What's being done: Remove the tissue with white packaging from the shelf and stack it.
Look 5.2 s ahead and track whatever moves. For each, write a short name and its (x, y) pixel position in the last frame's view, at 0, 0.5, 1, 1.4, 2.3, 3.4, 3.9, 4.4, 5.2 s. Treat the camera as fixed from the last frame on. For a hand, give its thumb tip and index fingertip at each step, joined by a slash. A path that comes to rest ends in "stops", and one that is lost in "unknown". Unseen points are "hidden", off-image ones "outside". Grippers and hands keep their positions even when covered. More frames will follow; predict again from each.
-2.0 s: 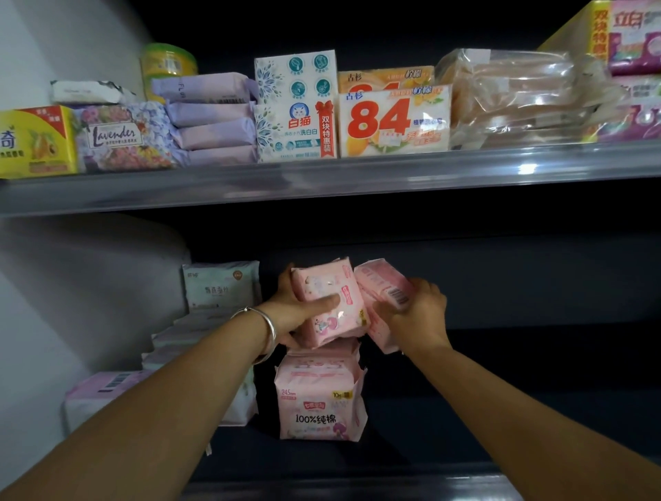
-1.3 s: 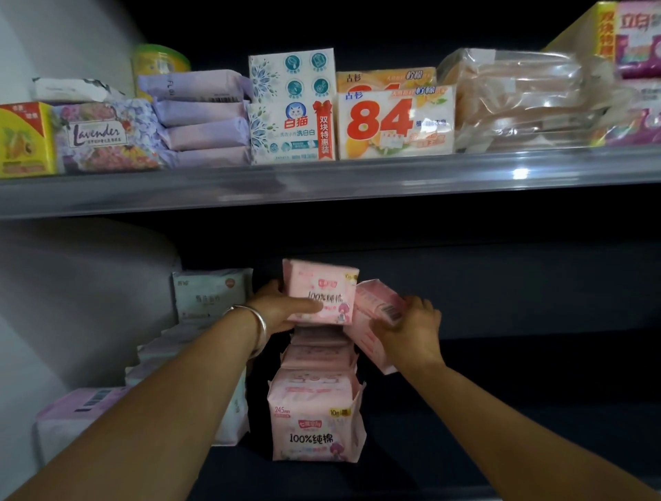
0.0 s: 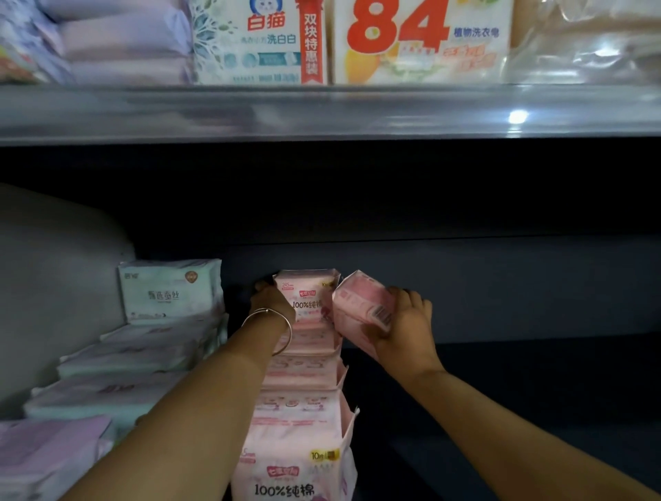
pink tissue pack: (364, 312) (335, 314) (322, 329) (327, 328) (307, 315) (287, 322) stops
left hand: (290, 309)/(266, 290) (293, 246)/(322, 311) (287, 323)/(294, 314) (269, 346)/(277, 294) (251, 356)/(263, 357) (257, 361)/(263, 356) outside/(182, 477) outside unknown
right hand: (370, 320)/(385, 280) (342, 353)/(353, 283) (370, 358)/(369, 320) (334, 345)/(348, 326) (305, 333)/(330, 308) (310, 338)/(329, 318) outside/(280, 428) outside unknown

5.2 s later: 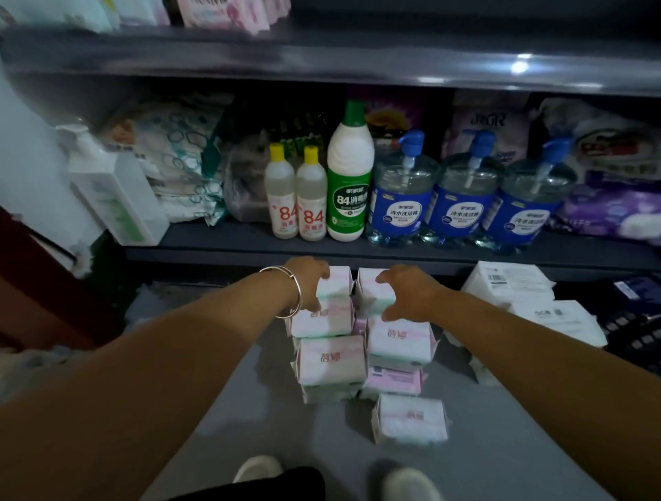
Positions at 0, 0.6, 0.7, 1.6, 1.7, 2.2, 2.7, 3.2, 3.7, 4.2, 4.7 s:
white and mint tissue pack: (400, 341) (390, 338) (395, 340) (417, 286) (423, 257) (464, 69) outside outside outside outside outside
white and mint tissue pack: (330, 362) (330, 361) (330, 363) (357, 331) (357, 304) (386, 139) outside outside (334, 3) (335, 6) outside
left hand: (322, 307)/(330, 272) (356, 365)/(354, 321) (350, 378)/(349, 327) (349, 336)/(363, 301) (353, 311)/(371, 276) (382, 117)/(407, 78) outside outside outside outside outside
right hand: (382, 321)/(378, 277) (404, 360)/(403, 315) (409, 359)/(408, 315) (428, 293)/(431, 253) (435, 266)/(438, 226) (501, 51)/outside outside outside outside outside outside

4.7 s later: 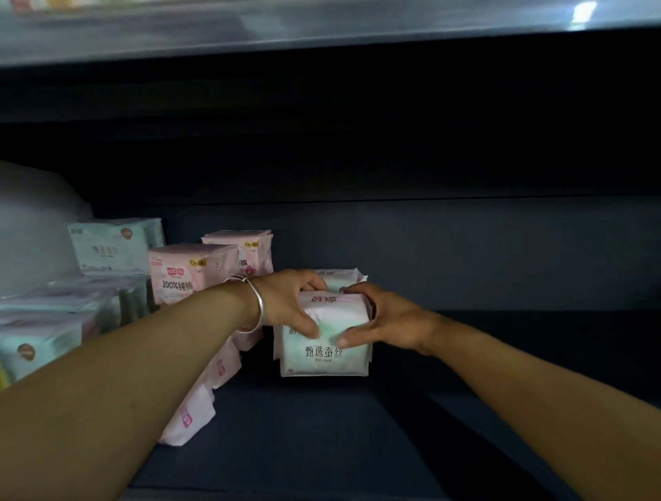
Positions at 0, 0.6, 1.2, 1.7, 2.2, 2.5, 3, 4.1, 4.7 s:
white and mint tissue pack: (324, 335) (399, 303) (390, 297) (384, 289) stops
left hand: (320, 334)/(330, 292) (349, 328)/(341, 304) (348, 335)/(341, 314) (355, 383)/(343, 352) outside outside outside outside unknown
right hand: (334, 345)/(336, 296) (405, 305)/(413, 273) (397, 292)/(404, 260) (403, 379)/(403, 340) outside outside outside outside outside

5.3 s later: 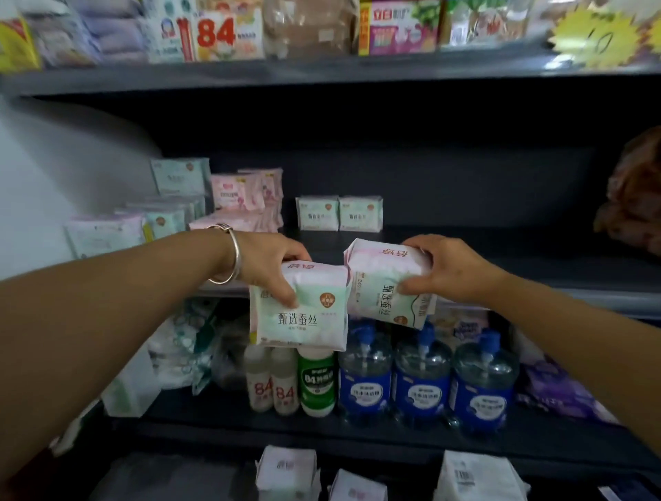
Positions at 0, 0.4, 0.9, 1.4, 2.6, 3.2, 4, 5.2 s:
white and mint tissue pack: (299, 306) (306, 238) (314, 215) (314, 217) hidden (310, 217) stops
white and mint tissue pack: (389, 282) (378, 216) (369, 198) (358, 199) (347, 189) (353, 182) (357, 213) (357, 205)
left hand: (295, 299)/(311, 270) (302, 239)/(312, 219) (312, 218)/(320, 198) (313, 217)/(319, 199) (334, 170)/(340, 203) (355, 197)/(355, 197) (321, 232)/(328, 228) (321, 264)/(322, 250)
right hand: (395, 283)/(395, 251) (387, 225)/(391, 200) (379, 209)/(385, 191) (370, 211)/(374, 193) (362, 215)/(365, 184) (358, 191)/(361, 201) (364, 223)/(358, 200) (344, 268)/(345, 246)

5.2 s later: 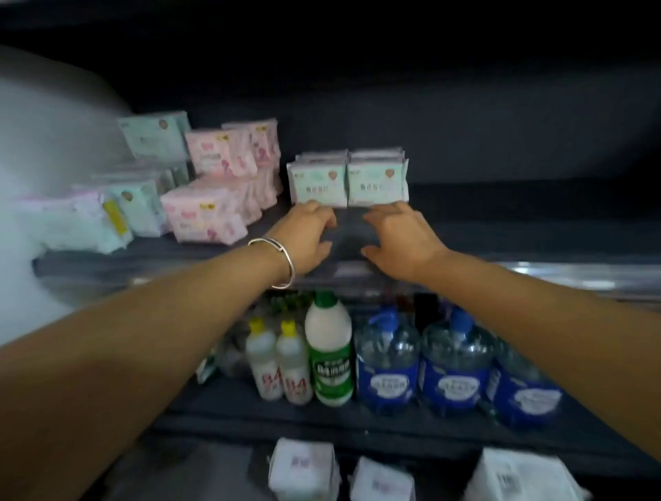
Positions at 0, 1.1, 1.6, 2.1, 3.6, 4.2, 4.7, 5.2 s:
white and mint tissue pack: (304, 469) (299, 484) outside outside (385, 215) (373, 175) (371, 187) (373, 188)
white and mint tissue pack: hidden outside outside outside (296, 306) (306, 204) (308, 199) (310, 200)
left hand: (329, 247)/(330, 228) (283, 484)/(297, 446) outside outside (285, 304)/(314, 262) (301, 207)/(319, 187) (305, 201)/(324, 179) (308, 202)/(325, 179)
right hand: (360, 253)/(360, 222) outside/(315, 440) outside/(355, 470) outside/(360, 471) (392, 218)/(400, 174) (380, 179)/(386, 149) (378, 188)/(378, 162) (384, 182)/(386, 150)

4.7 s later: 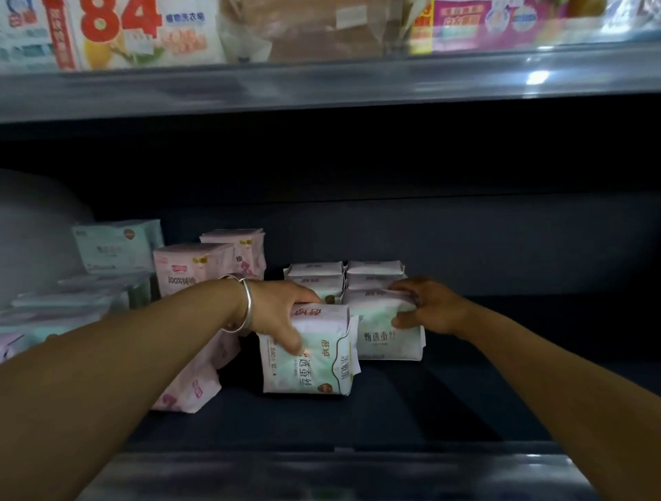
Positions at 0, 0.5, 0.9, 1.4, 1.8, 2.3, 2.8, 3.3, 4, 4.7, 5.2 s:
white and mint tissue pack: (308, 349) (311, 352) (337, 315) (348, 279) (333, 265) (290, 324) (298, 331) (303, 329) (311, 393) hidden hidden
left hand: (303, 349)/(325, 313) (307, 352)/(326, 314) (328, 327)/(341, 277) (334, 324)/(307, 222) (339, 271)/(313, 265) (280, 341)/(298, 282) (269, 345)/(259, 285) (272, 338)/(268, 298) outside outside outside
right hand: (390, 324)/(384, 287) (397, 316)/(394, 276) (382, 259)/(383, 287) (369, 267)/(369, 274) (337, 295)/(346, 278) (300, 347)/(304, 269) (302, 333)/(313, 289) (312, 331)/(320, 287) outside outside outside

